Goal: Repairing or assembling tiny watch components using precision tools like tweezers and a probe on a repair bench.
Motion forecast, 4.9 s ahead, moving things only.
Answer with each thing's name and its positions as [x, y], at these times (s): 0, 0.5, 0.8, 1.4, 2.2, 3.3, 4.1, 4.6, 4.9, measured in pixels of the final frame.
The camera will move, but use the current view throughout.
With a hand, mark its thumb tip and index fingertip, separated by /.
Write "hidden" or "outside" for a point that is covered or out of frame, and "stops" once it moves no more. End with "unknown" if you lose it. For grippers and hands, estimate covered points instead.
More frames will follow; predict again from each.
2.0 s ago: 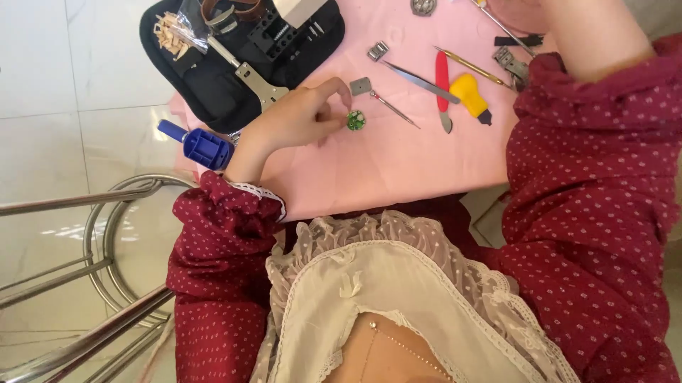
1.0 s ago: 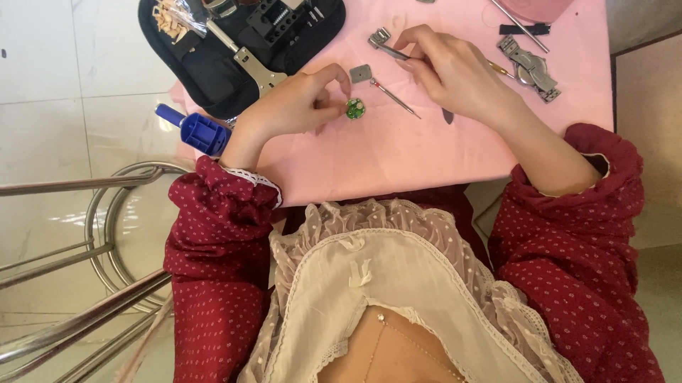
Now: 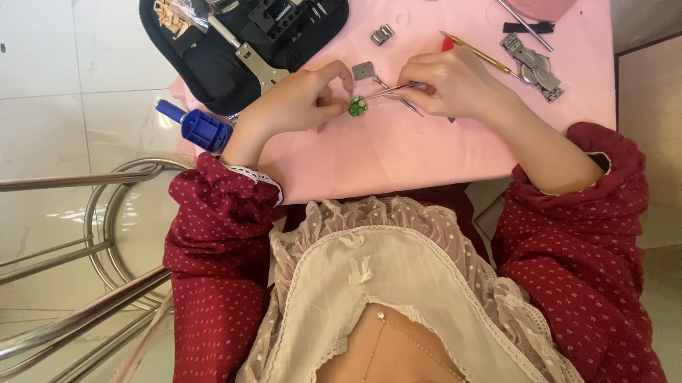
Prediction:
steel tweezers: [401, 87] [401, 82] [401, 86] [401, 87] [401, 87] [401, 87] [401, 88] [408, 69] [408, 71]
left hand: [337, 106]/[348, 95] [338, 105]/[347, 95] [337, 105]/[347, 95] [334, 89]/[323, 96] stops
right hand: [396, 89]/[406, 86] [394, 85]/[407, 83] [396, 89]/[406, 87] [395, 87]/[404, 86] [396, 89]/[404, 87] [395, 86]/[405, 86] [395, 85]/[403, 90] [394, 71]/[411, 73] [390, 80]/[404, 78]

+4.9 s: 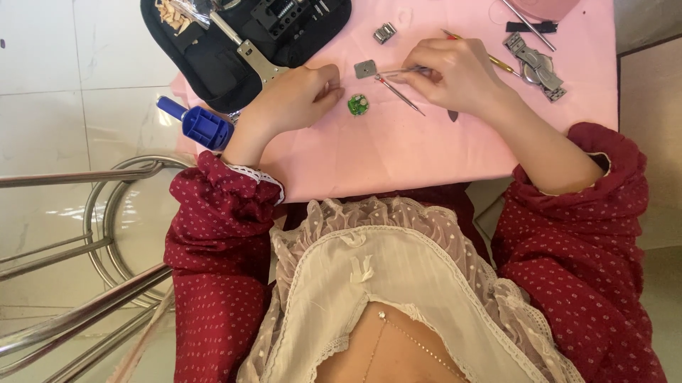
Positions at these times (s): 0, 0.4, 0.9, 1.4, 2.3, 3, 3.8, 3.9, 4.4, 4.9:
steel tweezers: [410, 70] [403, 83] [401, 85] [401, 84] [398, 83] [401, 76] [402, 78] stops

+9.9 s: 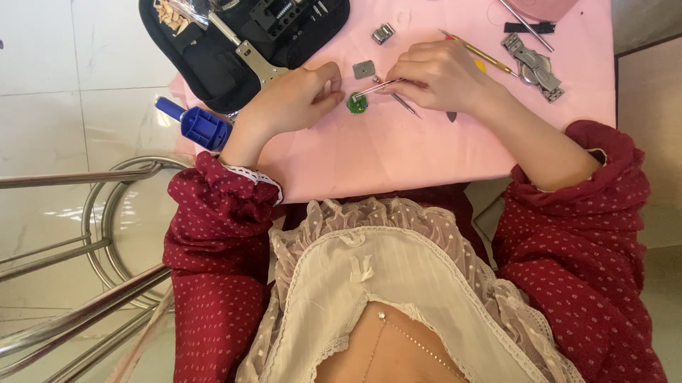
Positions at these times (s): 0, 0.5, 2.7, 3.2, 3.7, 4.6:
steel tweezers: [393, 81] [406, 75] hidden hidden outside [411, 72]
round green watch circuit board: [357, 102] [368, 94] stops
left hand: [338, 95]/[330, 93] [336, 94]/[331, 93] [348, 75]/[339, 78] [351, 75]/[342, 77] [345, 76]/[338, 76] [347, 81]/[338, 81]
right hand: [384, 83]/[393, 81] [399, 74]/[405, 73] [471, 5]/[483, 12] unknown

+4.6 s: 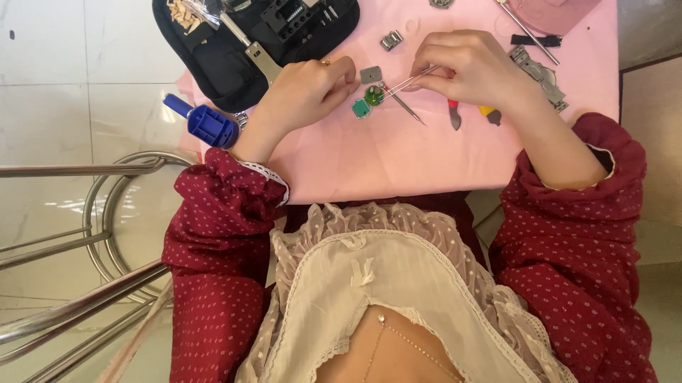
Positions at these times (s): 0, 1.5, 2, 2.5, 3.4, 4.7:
steel tweezers: [416, 78] [424, 81] [408, 88] [397, 89] stops
round green watch circuit board: [374, 96] [374, 96] [374, 96] [366, 99] [357, 105] [356, 106]
right hand: [405, 88]/[421, 77] [407, 89]/[419, 83] [406, 92]/[400, 88] [395, 89]/[402, 88] [394, 95]/[396, 91] [385, 90]/[396, 87]

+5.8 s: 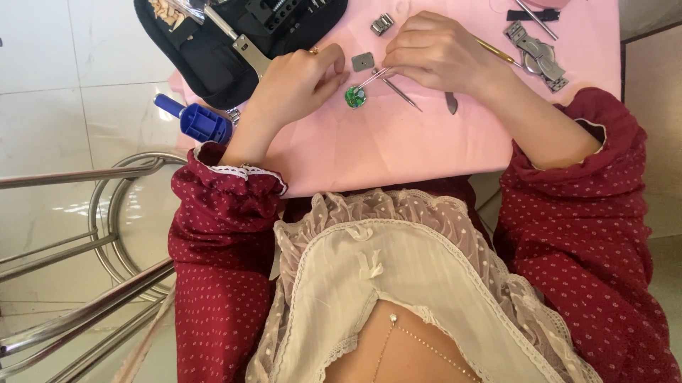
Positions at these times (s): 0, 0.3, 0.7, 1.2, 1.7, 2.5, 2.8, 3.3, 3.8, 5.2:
steel tweezers: [383, 71] [383, 71] [391, 66] [396, 64] [396, 69] stops
round green watch circuit board: [355, 97] [354, 95] [356, 82] [360, 79] [359, 85] [358, 89] stops
teal watch movement base: [356, 103] [356, 103] [356, 103] [347, 93] [353, 95] hidden hidden hidden hidden hidden
left hand: [340, 73]/[331, 72] [327, 80]/[336, 71] [364, 123]/[341, 78] [334, 100]/[346, 77] [333, 92]/[349, 68] [327, 93]/[345, 70] [326, 94]/[344, 71] [327, 94]/[341, 69] [327, 92]/[339, 66] [333, 96]/[340, 65]
right hand: [383, 66]/[385, 62] [384, 65]/[386, 62] [390, 58]/[397, 60] [394, 57]/[400, 60] [390, 61]/[400, 62] [389, 68]/[397, 66] [389, 68]/[394, 67] [387, 73]/[392, 71] [388, 65]/[394, 67] [386, 71]/[388, 69]

